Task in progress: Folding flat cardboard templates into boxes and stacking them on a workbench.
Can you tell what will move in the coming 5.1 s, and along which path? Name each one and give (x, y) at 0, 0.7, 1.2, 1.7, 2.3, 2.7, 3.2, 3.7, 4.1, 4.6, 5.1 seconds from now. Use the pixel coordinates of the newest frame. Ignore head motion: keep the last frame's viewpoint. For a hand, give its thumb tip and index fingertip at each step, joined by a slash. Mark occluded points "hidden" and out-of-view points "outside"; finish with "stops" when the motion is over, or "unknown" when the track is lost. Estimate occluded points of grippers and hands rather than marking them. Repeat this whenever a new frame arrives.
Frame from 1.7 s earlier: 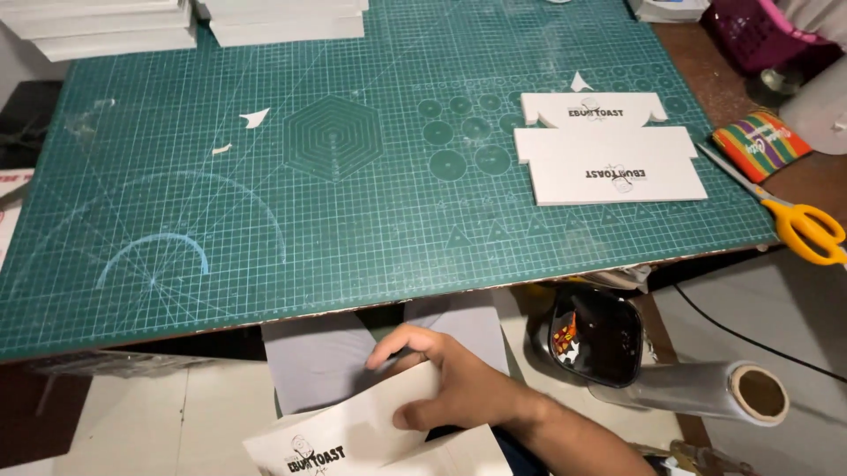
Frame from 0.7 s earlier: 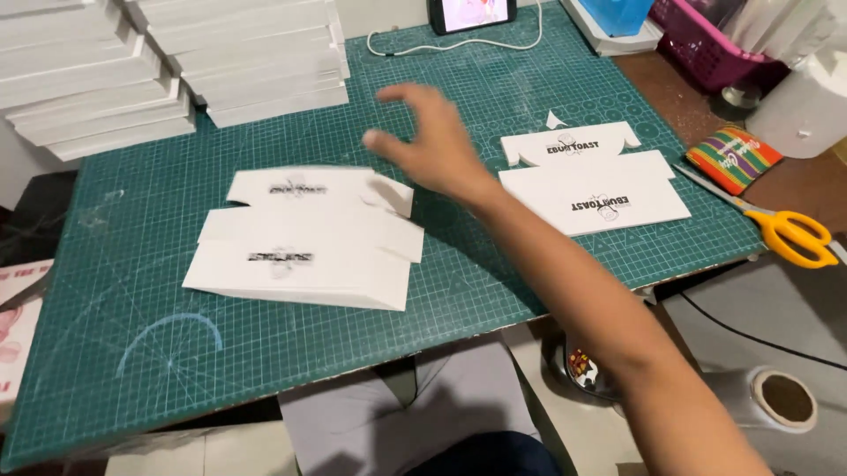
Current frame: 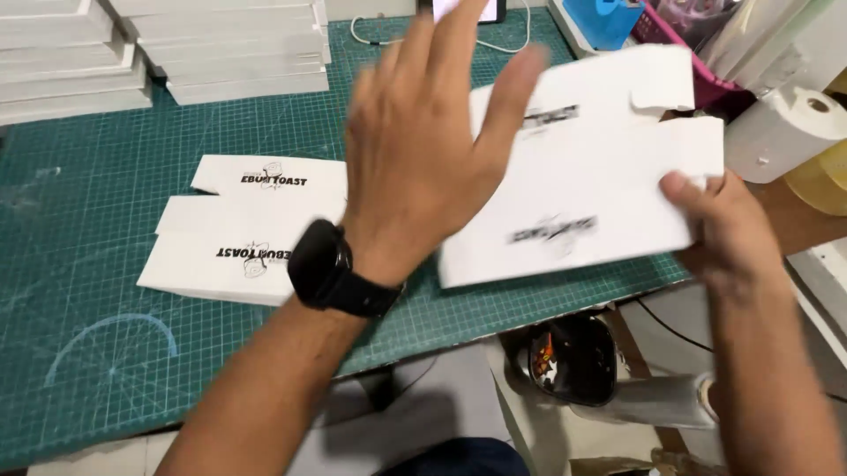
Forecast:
small stack of white printed box templates: (582, 169) (578, 197) (578, 190) hidden hidden hidden hidden hidden hidden hidden hidden
thick stack of white printed box templates: hidden hidden hidden (624, 190) (613, 198) (613, 195) (614, 193) (611, 195) (610, 313) outside outside
left hand: (532, 79)/(481, 11) (519, 238)/(492, 197) (518, 241)/(493, 199) (515, 209)/(474, 156) (509, 225)/(487, 155) (500, 207)/(491, 161) (564, 152)/(538, 86) (549, 124)/(546, 124) (516, 192)/(495, 239) (322, 444)/outside unknown
right hand: (661, 184)/(670, 164) (631, 172)/(664, 167) (628, 166)/(630, 172) (706, 218)/(775, 172) (656, 235)/(701, 203) (712, 208)/(798, 150) (708, 183)/(732, 144) (707, 183)/(722, 158) (754, 300)/(740, 267) outside/(438, 466) (345, 463)/(382, 461)

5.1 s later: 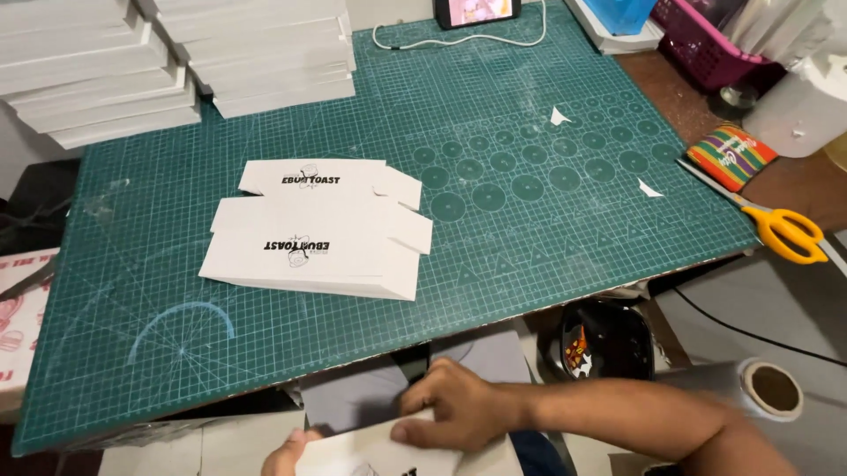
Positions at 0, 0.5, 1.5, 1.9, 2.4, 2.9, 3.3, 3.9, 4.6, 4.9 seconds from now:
thick stack of white printed box templates: (397, 457) (403, 468) (417, 470) (441, 468) (446, 460) outside outside outside outside outside
right hand: (390, 432)/(423, 433) (370, 450)/(414, 441) (373, 469)/(414, 447) outside (409, 473)/outside (412, 467)/(369, 452) (432, 475)/(386, 450) outside outside/(380, 473) outside/(400, 463)

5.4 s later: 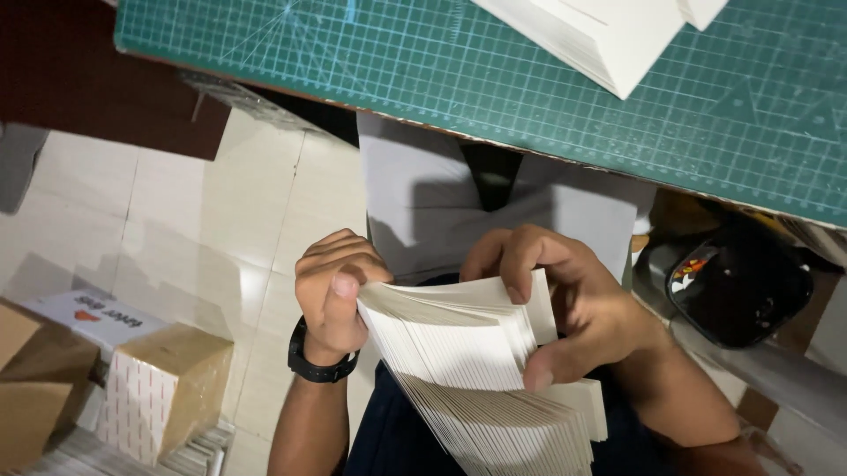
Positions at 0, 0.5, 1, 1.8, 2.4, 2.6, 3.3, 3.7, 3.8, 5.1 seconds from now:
thick stack of white printed box templates: (476, 377) (493, 379) (492, 378) (483, 383) (462, 392) (463, 392) (461, 390) (458, 390) (460, 390) (468, 390)
left hand: (346, 272)/(379, 298) (376, 254)/(396, 285) (382, 255)/(401, 285) (372, 272)/(396, 299) (344, 303)/(385, 316) (340, 306)/(381, 319) (347, 306)/(390, 313) (343, 310)/(394, 307) (342, 315)/(405, 292) (353, 318)/(413, 292)
right hand: (531, 382)/(525, 302) (553, 398)/(553, 315) (547, 372)/(558, 317) (524, 381)/(540, 320) (498, 391)/(496, 324) (497, 383)/(492, 322) (496, 385)/(491, 321) (488, 341)/(483, 294) (495, 355)/(482, 321) (495, 377)/(498, 319)

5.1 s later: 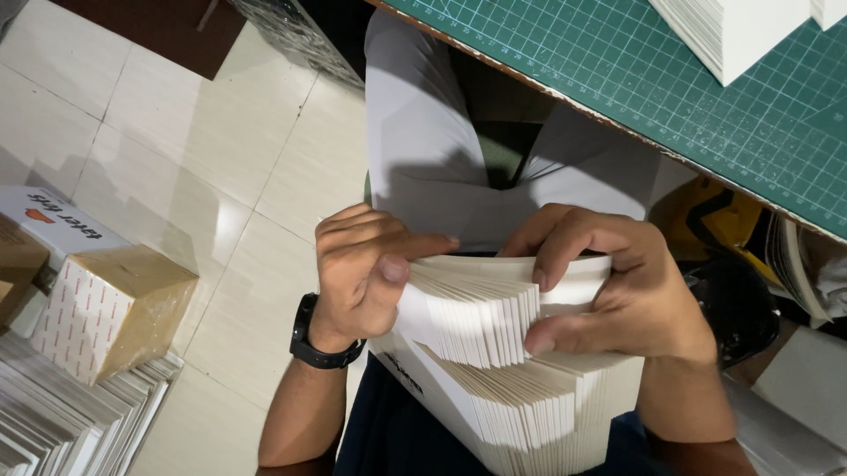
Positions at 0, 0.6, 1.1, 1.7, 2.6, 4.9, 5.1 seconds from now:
thick stack of white printed box templates: (500, 360) (499, 360) (499, 361) (499, 361) (492, 364) (422, 297) (458, 348)
left hand: (392, 257)/(448, 247) (402, 257)/(455, 243) (403, 257)/(456, 242) (408, 257)/(462, 242) (412, 262)/(461, 247) (386, 259)/(377, 275) (414, 269)/(391, 292)
right hand: (532, 351)/(546, 291) (533, 360)/(544, 288) (531, 351)/(549, 287) (534, 334)/(525, 296) (517, 362)/(532, 306) outside (593, 306)/(538, 233)

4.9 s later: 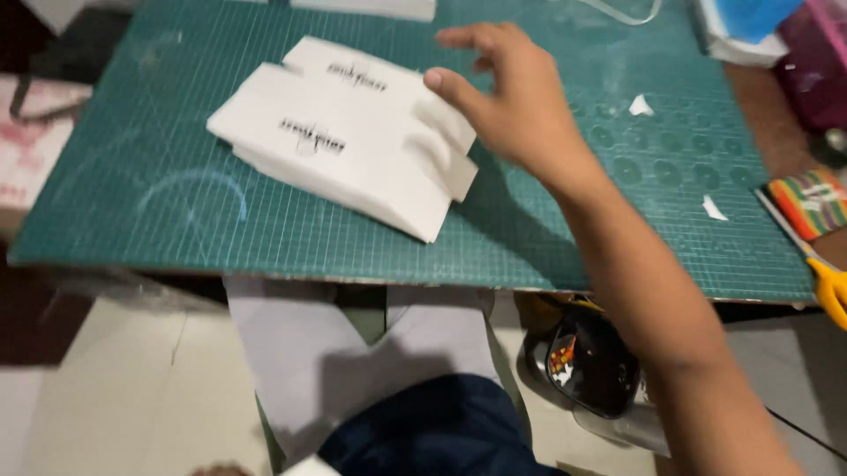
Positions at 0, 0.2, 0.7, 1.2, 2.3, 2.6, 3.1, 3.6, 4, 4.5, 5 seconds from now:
thick stack of white printed box templates: (312, 468) outside outside outside outside stops
left hand: (264, 449)/(267, 472) (290, 444)/outside outside outside outside/(310, 431) outside/(311, 433) outside/(312, 423) outside/(314, 426) outside/(313, 426) outside/(316, 424) outside/(315, 426)
right hand: (430, 91)/(435, 57) (392, 397)/(351, 368) outside outside/(347, 466) outside/(377, 445) outside/(377, 445) outside/(364, 448) outside/(362, 451) outside/(366, 448) outside/(369, 450) outside/(363, 455)

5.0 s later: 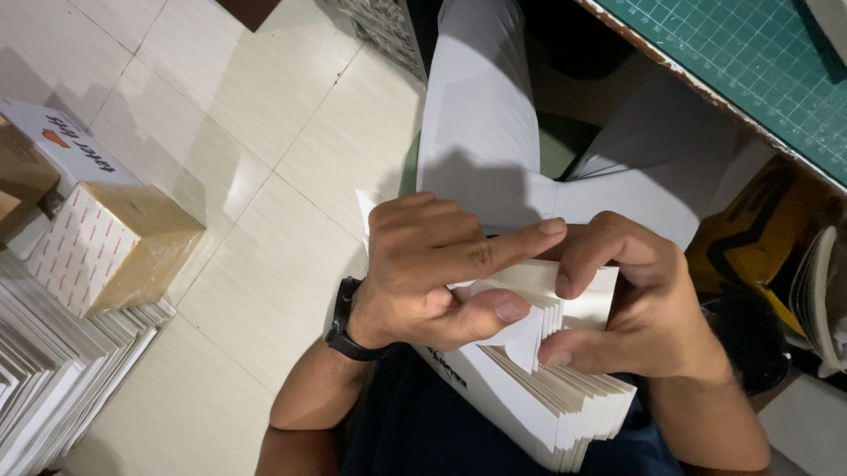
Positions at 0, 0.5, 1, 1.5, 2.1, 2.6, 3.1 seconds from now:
thick stack of white printed box templates: (529, 361) (530, 360) (531, 360) (532, 360) (532, 361) (533, 362) (534, 378)
left hand: (524, 298)/(547, 230) (524, 296)/(548, 228) (525, 297)/(548, 228) (523, 296)/(547, 228) (521, 299)/(549, 233) (516, 302)/(546, 224) (525, 330)/(572, 231)
right hand: (544, 360)/(575, 297) (549, 361)/(578, 293) (546, 356)/(577, 293) (547, 354)/(576, 291) (546, 353)/(576, 295) (557, 308)/(590, 250) (572, 328)/(582, 276)

